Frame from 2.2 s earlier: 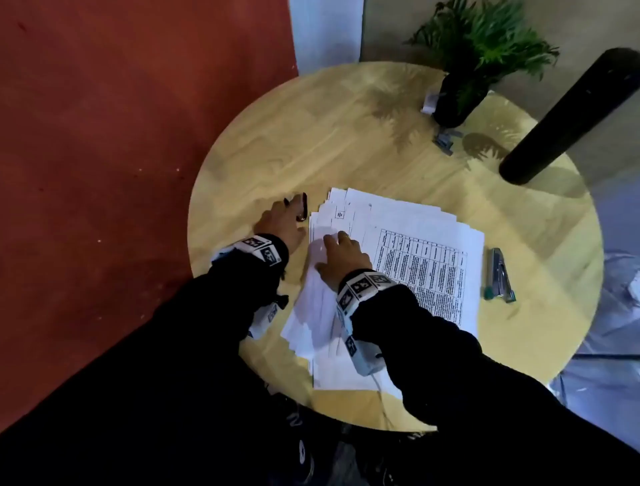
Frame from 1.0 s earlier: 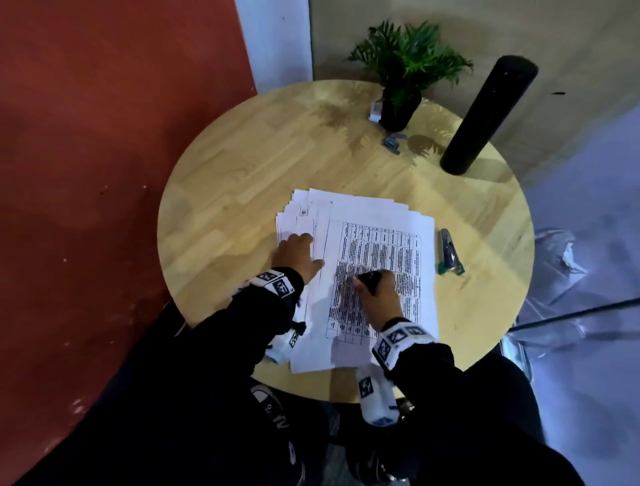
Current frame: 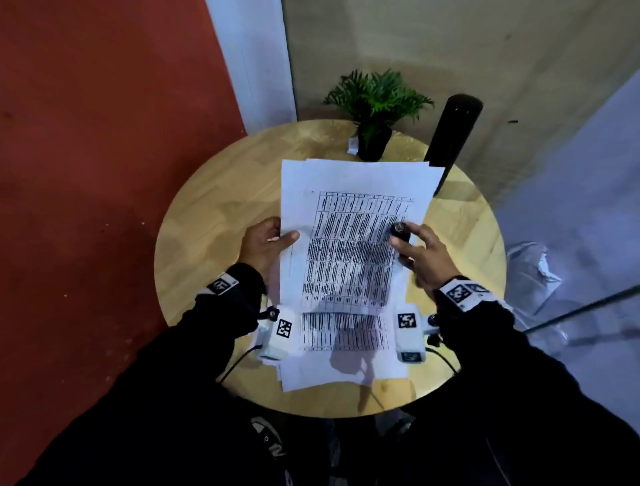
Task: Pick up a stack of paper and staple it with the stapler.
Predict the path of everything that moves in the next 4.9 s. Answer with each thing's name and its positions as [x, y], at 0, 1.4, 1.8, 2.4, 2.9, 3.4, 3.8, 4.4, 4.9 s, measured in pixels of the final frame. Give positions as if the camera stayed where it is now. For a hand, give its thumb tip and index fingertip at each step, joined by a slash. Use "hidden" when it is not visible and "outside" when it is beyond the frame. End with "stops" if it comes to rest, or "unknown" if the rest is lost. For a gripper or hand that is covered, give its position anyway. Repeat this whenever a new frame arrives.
black claw staple remover: [400, 233] [584, 94] [571, 1] [395, 28] [401, 52] [388, 66] [399, 51] [439, 20] [440, 14]
set of printed sheets: [352, 240] [374, 68] [336, 193] [296, 224] [303, 217] [308, 224] [300, 226] [326, 228] [345, 205]
left hand: [296, 237]/[296, 227] outside outside outside/[314, 55] outside/[370, 48] outside/[354, 57] outside/[347, 56] [375, 29]/[353, 43] [363, 28]/[365, 40]
right hand: [385, 237]/[397, 224] outside/[585, 55] [457, 53]/outside [352, 76]/outside [372, 76]/outside [370, 73]/[346, 11] [374, 58]/[358, 8] [375, 57]/outside [374, 66]/outside

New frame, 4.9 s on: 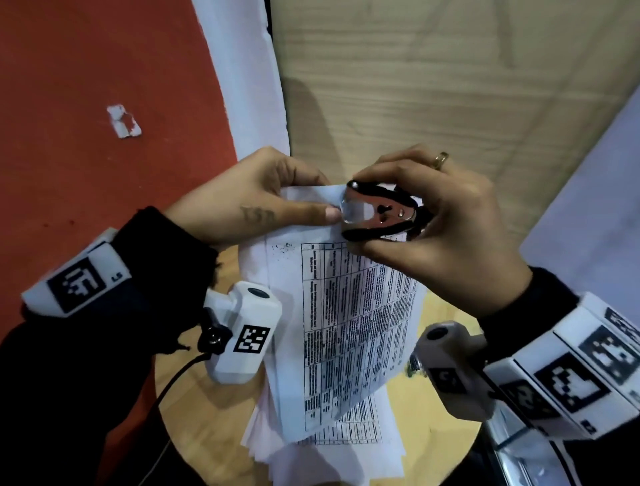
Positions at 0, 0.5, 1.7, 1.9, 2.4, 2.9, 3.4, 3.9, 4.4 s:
black claw staple remover: [381, 211] [383, 210] [406, 191] [412, 194] [420, 227] [417, 223] [412, 212] [404, 225] [399, 221]
set of printed sheets: [335, 306] [329, 298] [327, 280] [328, 284] [332, 266] [338, 267] [345, 268] [342, 264] [341, 274]
left hand: [344, 216]/[346, 214] [358, 226]/[348, 214] [361, 204]/[352, 209] [366, 207]/[354, 210] [372, 214]/[356, 221] [362, 209]/[348, 220] [361, 212]/[353, 218] [356, 207]/[354, 209] [356, 213]/[346, 219]
right hand: [350, 231]/[354, 184] [342, 233]/[351, 172] [359, 201]/[371, 184] [354, 211]/[373, 185] [367, 213]/[394, 203] [363, 218]/[389, 206] [352, 225]/[377, 209] [352, 219]/[375, 211] [351, 215]/[372, 206]

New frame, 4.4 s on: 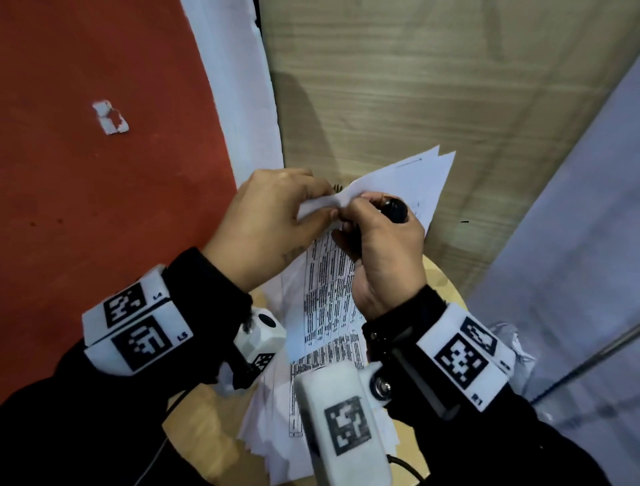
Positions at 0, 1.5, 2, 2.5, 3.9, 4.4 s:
black claw staple remover: [386, 211] [357, 238] [377, 220] [384, 236] [353, 227] [343, 224]
set of printed sheets: [330, 266] [322, 310] [324, 263] [315, 282] [304, 289] [300, 321]
left hand: [342, 204]/[334, 211] [335, 246]/[320, 244] [332, 221]/[322, 220] [299, 212]/[296, 217] [309, 202]/[297, 209] [327, 197]/[291, 221]
right hand: [339, 207]/[359, 197] [332, 247]/[332, 228] [330, 224]/[350, 212] [355, 239]/[364, 230] [321, 239]/[341, 202] [329, 239]/[325, 198]

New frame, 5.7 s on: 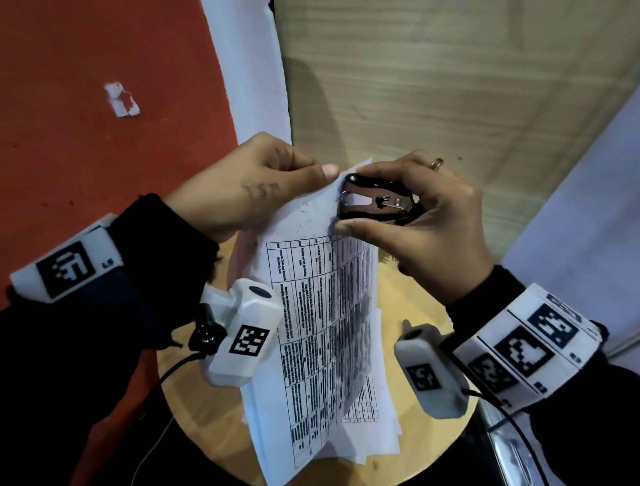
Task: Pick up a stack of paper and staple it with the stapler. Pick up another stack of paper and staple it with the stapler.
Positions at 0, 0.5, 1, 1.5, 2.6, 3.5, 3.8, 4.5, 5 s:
black claw staple remover: [377, 200] [369, 214] [358, 218] [365, 218] [379, 207] [378, 243] [355, 236] [325, 333] [332, 378]
set of printed sheets: [312, 311] [301, 327] [303, 319] [302, 303] [323, 296] [296, 267] [277, 250] [208, 335] [214, 343]
left hand: [337, 171]/[322, 210] [348, 190]/[307, 220] [343, 181]/[317, 210] [347, 186]/[319, 214] [343, 196]/[337, 204] [302, 195]/[296, 198] [263, 181]/[255, 180] [177, 327]/[163, 312] [242, 369]/[244, 334]
right hand: [332, 219]/[354, 171] [326, 238]/[344, 182] [341, 229]/[334, 186] [337, 226]/[345, 196] [332, 219]/[348, 174] [360, 268]/[358, 232] [366, 258]/[346, 227] [312, 334]/[318, 328] [316, 386]/[330, 381]

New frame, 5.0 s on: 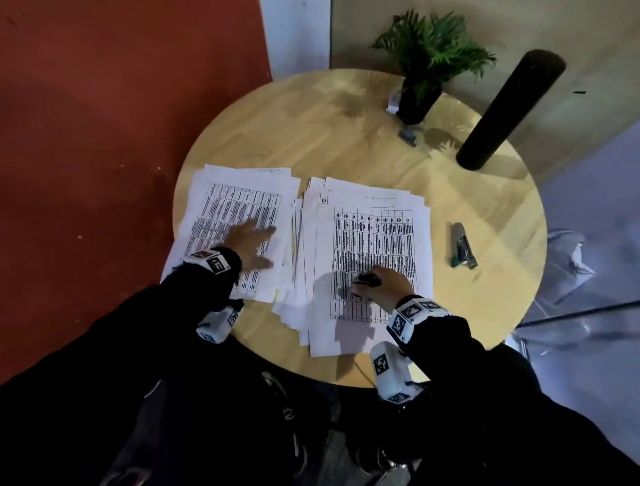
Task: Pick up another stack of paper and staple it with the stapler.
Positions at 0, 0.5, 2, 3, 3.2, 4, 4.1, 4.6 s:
black claw staple remover: [367, 280] [387, 272] [440, 242] outside outside hidden hidden outside
second set of printed sheets: [370, 263] [370, 263] [394, 188] hidden hidden hidden hidden hidden
left hand: [267, 260]/[267, 224] [293, 242]/[291, 217] [339, 174]/[336, 162] outside unknown
right hand: [350, 286]/[364, 281] [370, 269]/[380, 272] [424, 243]/[429, 231] outside unknown

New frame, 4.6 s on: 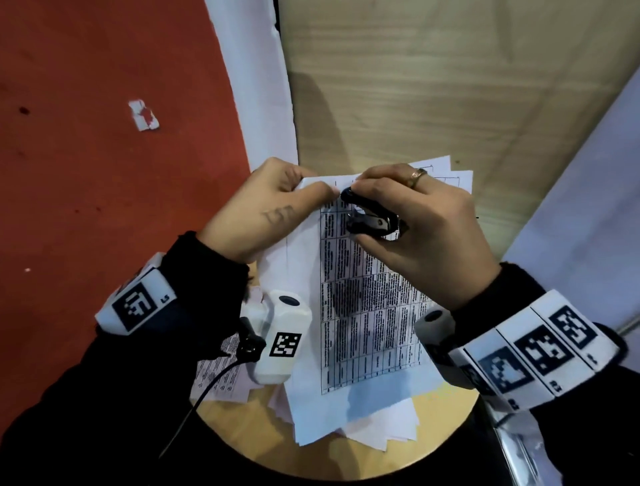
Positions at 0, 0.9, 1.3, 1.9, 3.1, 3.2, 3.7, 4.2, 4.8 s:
black claw staple remover: [371, 215] [375, 214] [395, 197] [355, 200] [379, 187] [374, 175] [350, 176] [380, 170] [403, 187]
second set of printed sheets: [355, 296] [341, 292] [335, 277] [333, 277] [312, 234] [311, 240] [308, 266] [344, 270] [330, 262]
left hand: [345, 185]/[330, 210] [353, 220]/[352, 203] [346, 212]/[343, 208] [350, 199]/[338, 216] [305, 183]/[296, 192] [304, 184]/[296, 193] [313, 205]/[294, 201] [352, 205]/[338, 204] [346, 201]/[336, 201]
right hand: [355, 228]/[352, 191] [348, 229]/[357, 191] [397, 169]/[387, 186] [343, 208]/[349, 159] [361, 201]/[375, 171] [351, 190]/[368, 155] [338, 193]/[338, 153] [352, 184]/[370, 152] [368, 180]/[376, 169]

